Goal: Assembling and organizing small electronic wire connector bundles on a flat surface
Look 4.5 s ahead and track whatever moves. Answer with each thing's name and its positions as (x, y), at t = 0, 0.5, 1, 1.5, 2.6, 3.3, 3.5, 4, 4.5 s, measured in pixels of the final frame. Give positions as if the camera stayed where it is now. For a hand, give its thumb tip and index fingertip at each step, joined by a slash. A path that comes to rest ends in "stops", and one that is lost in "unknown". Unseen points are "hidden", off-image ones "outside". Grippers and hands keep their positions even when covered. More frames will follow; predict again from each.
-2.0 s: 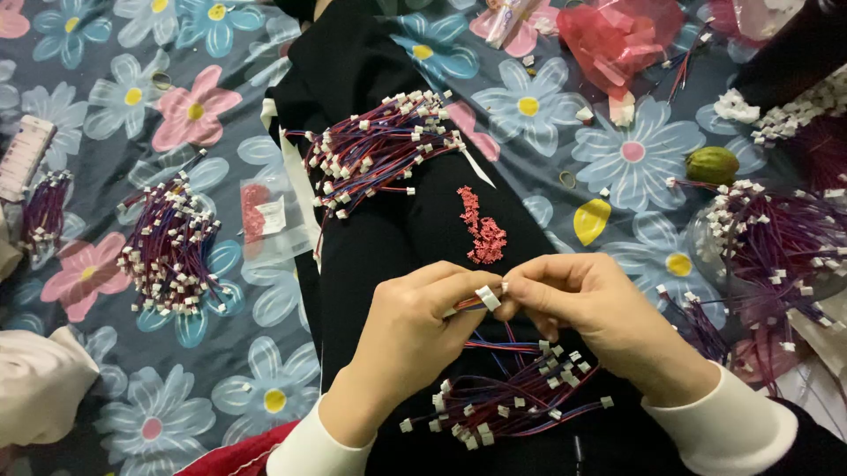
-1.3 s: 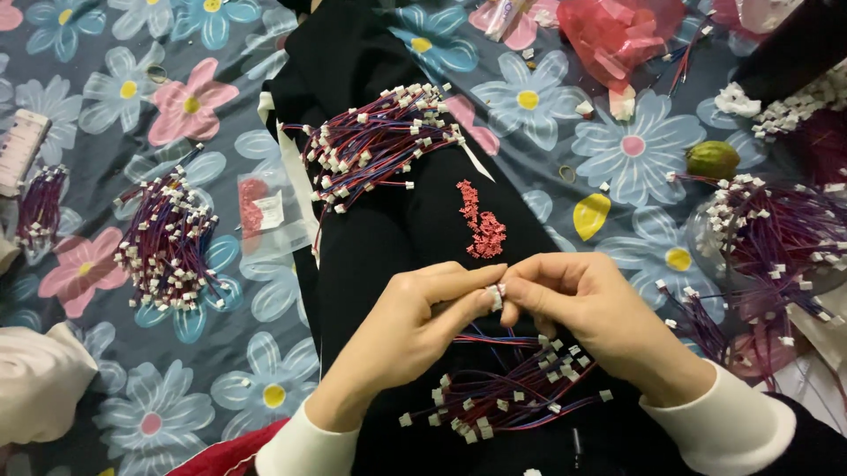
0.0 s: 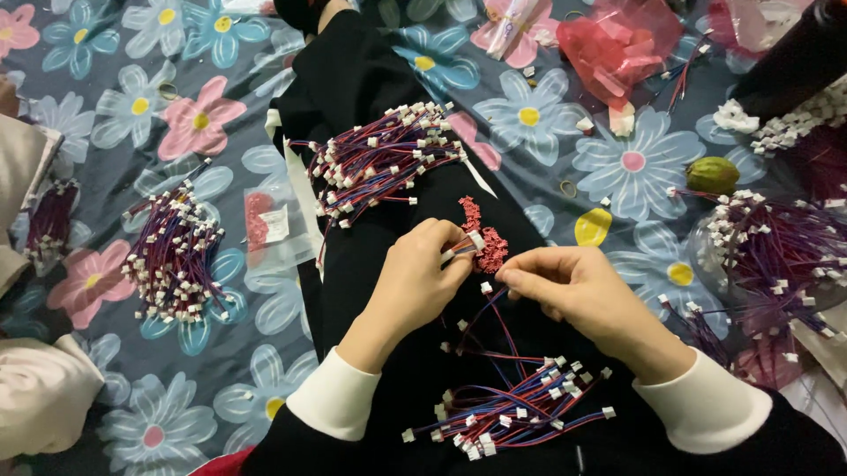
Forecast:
white plug with short multicolored wires: (470, 243) (472, 256) (477, 283) (486, 296) (487, 300) (461, 253) (470, 250) (465, 237) (475, 244)
red and blue wire with white connectors: (479, 315) (479, 306) (501, 325) (506, 336) (506, 339) hidden hidden hidden hidden
red and blue wire with white connectors: hidden hidden hidden hidden hidden (468, 340) (470, 315) (475, 270) (491, 279)
left hand: (471, 257)/(465, 246) (494, 273)/(498, 282) (492, 290)/(506, 276) (490, 299)/(506, 287) (489, 312)/(503, 282) (468, 263)/(457, 267) (470, 259)/(464, 258) (471, 249)/(470, 241) (485, 264)/(486, 257)
right hand: (507, 278)/(496, 275) (502, 269)/(498, 264) (515, 277)/(498, 272) (504, 285)/(494, 289) (494, 296)/(484, 301) (491, 353)/(500, 345) (503, 332)/(505, 327) (492, 257)/(484, 256) (499, 263)/(490, 274)

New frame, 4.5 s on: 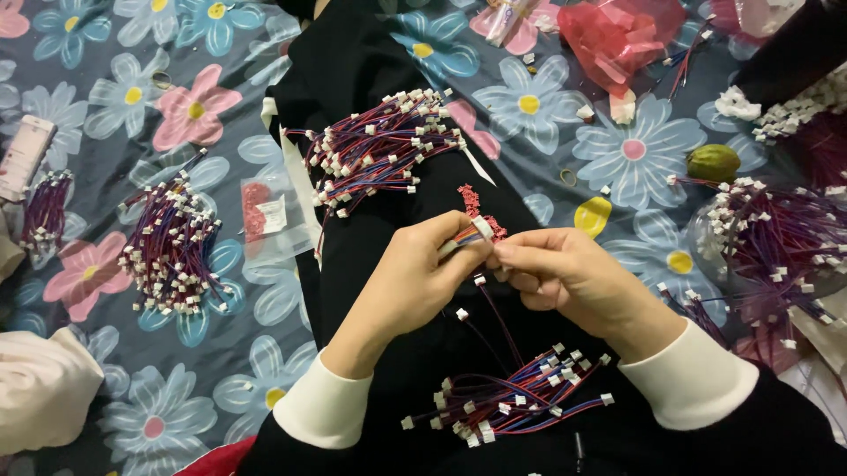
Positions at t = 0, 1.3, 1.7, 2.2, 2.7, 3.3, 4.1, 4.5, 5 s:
white plug with short multicolored wires: (475, 231) (469, 271) (472, 278) (449, 278) (475, 288) (419, 153) (441, 283) (454, 302) (465, 308)
red and blue wire with white connectors: (491, 267) (496, 280) (487, 290) (488, 281) (489, 281) (387, 165) hidden hidden hidden
red and blue wire with white connectors: hidden hidden hidden hidden hidden hidden (515, 340) (493, 313) (493, 315)
left hand: (485, 251)/(486, 244) (488, 282)/(493, 278) (478, 285)/(492, 273) (484, 291)/(497, 267) (472, 291)/(490, 268) (428, 165)/(423, 152) (444, 298)/(436, 295) (464, 315)/(449, 316) (479, 318)/(439, 327)
right hand: (500, 250)/(490, 261) (505, 275)/(505, 242) (495, 270)/(489, 288) (500, 271)/(494, 281) (492, 272)/(488, 291) (519, 290)/(512, 285) (545, 342)/(530, 333) (528, 293)/(520, 273) (529, 287)/(519, 279)

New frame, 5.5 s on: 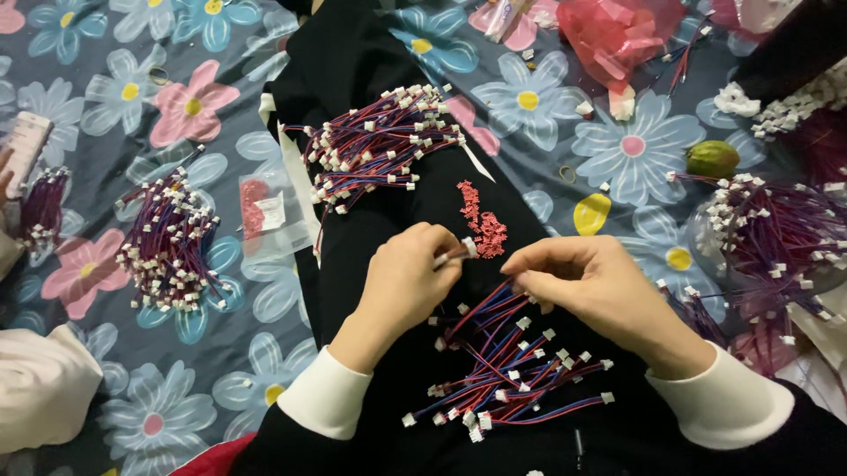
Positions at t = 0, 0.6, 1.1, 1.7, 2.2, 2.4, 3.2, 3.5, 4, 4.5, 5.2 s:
white plug with short multicolored wires: (462, 250) (467, 275) (473, 279) (469, 293) (462, 287) (468, 281) (483, 266) (394, 154) (470, 256) (486, 279) (474, 272)
red and blue wire with white connectors: (476, 309) (468, 331) (491, 290) (493, 293) (488, 290) (491, 278) (490, 264) (379, 165) hidden hidden hidden
red and blue wire with white connectors: hidden hidden hidden hidden hidden hidden hidden (480, 311) (484, 301) (495, 297) (499, 275)
left hand: (460, 263)/(455, 256) (492, 279)/(498, 263) (477, 281)/(480, 272) (475, 285)/(491, 272) (478, 283)/(488, 271) (507, 325)/(502, 266) (481, 272)/(492, 262) (408, 172)/(397, 146) (468, 274)/(466, 258) (489, 286)/(499, 264) (486, 280)/(497, 268)
right hand: (522, 283)/(503, 272) (503, 266)/(494, 273) (496, 272)/(494, 255) (499, 277)/(491, 292) (496, 275)/(487, 285) (504, 268)/(492, 275) (502, 268)/(486, 274) (524, 298)/(519, 285) (519, 274)/(507, 269) (508, 278)/(502, 276) (507, 253)/(499, 265)

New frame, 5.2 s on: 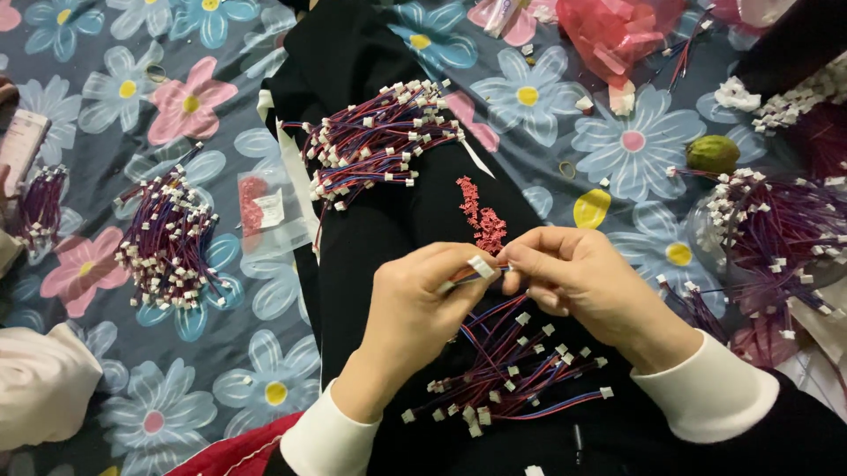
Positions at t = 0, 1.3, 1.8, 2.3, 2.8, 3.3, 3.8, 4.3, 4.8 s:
white plug with short multicolored wires: (475, 270) (489, 283) (407, 167) (475, 258) (477, 237) (497, 259) (484, 275) (484, 286) (474, 292)
red and blue wire with white connectors: (500, 272) (497, 284) (383, 177) hidden hidden hidden hidden hidden hidden
red and blue wire with white connectors: hidden hidden (484, 313) (490, 313) (490, 308) (493, 285) (502, 279) stops
left hand: (487, 278)/(498, 266) (490, 291)/(504, 264) (413, 168)/(409, 159) (474, 269)/(478, 255) (473, 250)/(475, 233) (487, 267)/(497, 246) (494, 276)/(510, 257) (489, 280)/(504, 265) (514, 318)/(516, 269)
right hand: (509, 250)/(501, 263) (500, 282)/(488, 278) (523, 291)/(514, 271) (524, 290)/(528, 289) (525, 270)/(513, 271) (504, 244)/(490, 240) (519, 267)/(502, 268) (506, 274)/(496, 284) (516, 272)/(501, 280)

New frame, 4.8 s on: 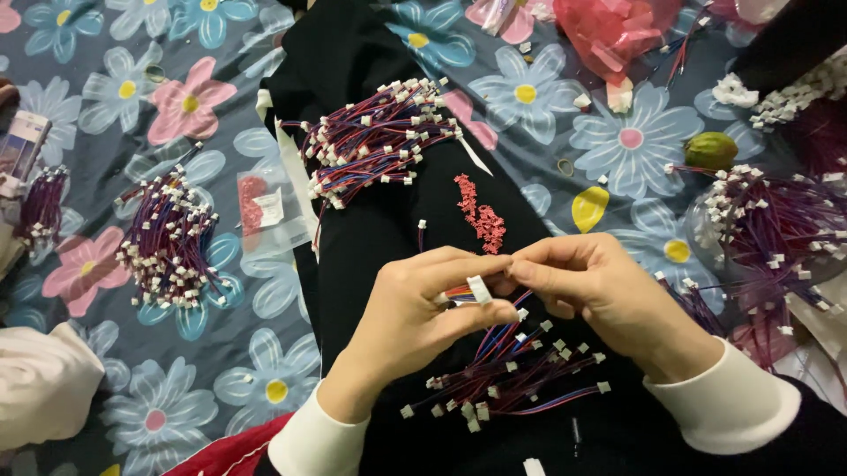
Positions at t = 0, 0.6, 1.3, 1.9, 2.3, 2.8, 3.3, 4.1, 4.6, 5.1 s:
white plug with short multicolored wires: (472, 291) (483, 282) (434, 234) (449, 223) (458, 247) (487, 263) (487, 283) (492, 287) stops
red and blue wire with white connectors: hidden hidden hidden (488, 297) (492, 300) (494, 281) (506, 277) (506, 280) stops
left hand: (513, 316)/(514, 267) (486, 291)/(496, 264) (424, 249)/(427, 247) (455, 233)/(453, 225) (460, 259)/(460, 247) (488, 270)/(487, 251) (494, 279)/(509, 261) (496, 283)/(509, 266) (490, 281)/(500, 273) (502, 292)/(510, 275)
right hand: (515, 270)/(500, 279) (492, 277)/(478, 292) (518, 233)/(504, 231) (531, 278)/(521, 269) (524, 270)/(508, 265) (498, 263)/(485, 262) (512, 265)/(497, 262) (513, 272)/(498, 272) (510, 275)/(503, 289) (509, 274)/(499, 291)

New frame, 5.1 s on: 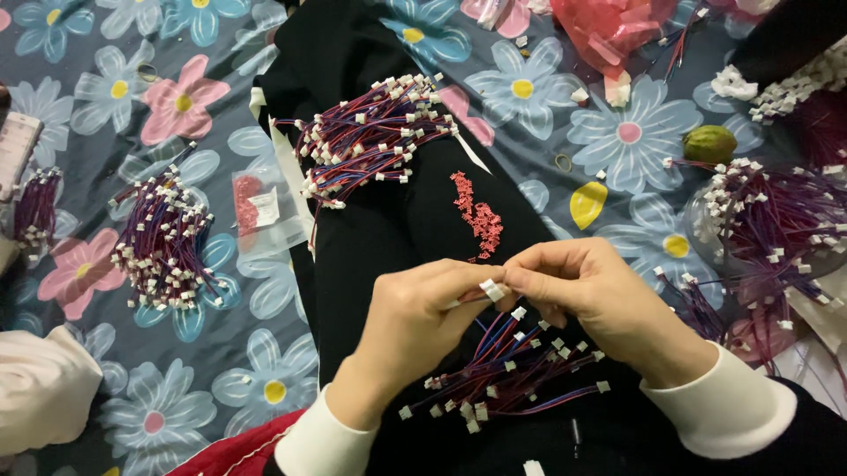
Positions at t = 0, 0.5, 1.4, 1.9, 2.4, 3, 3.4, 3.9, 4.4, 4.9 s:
white plug with short multicolored wires: (486, 291) (486, 286) (428, 265) (435, 264) (426, 221) (444, 259) (453, 277) (455, 282) (464, 296) (469, 285)
red and blue wire with white connectors: hidden hidden (492, 322) (500, 325) (496, 299) (491, 263) (496, 268) (499, 272) (498, 277) (491, 279)
left hand: (497, 293)/(505, 275) (489, 291)/(510, 266) (430, 268)/(408, 275) (425, 266)/(415, 275) (447, 222)/(450, 227) (485, 254)/(491, 260) (492, 267)/(495, 261) (487, 275)/(490, 270) (470, 283)/(500, 269) (480, 291)/(497, 252)
right hand: (505, 274)/(494, 291) (498, 277)/(493, 300) (527, 295)/(530, 294) (540, 300)/(543, 305) (534, 269)/(523, 266) (501, 261)/(487, 260) (505, 262)/(495, 264) (506, 271)/(498, 242) (500, 266)/(487, 286) (504, 275)/(496, 289)

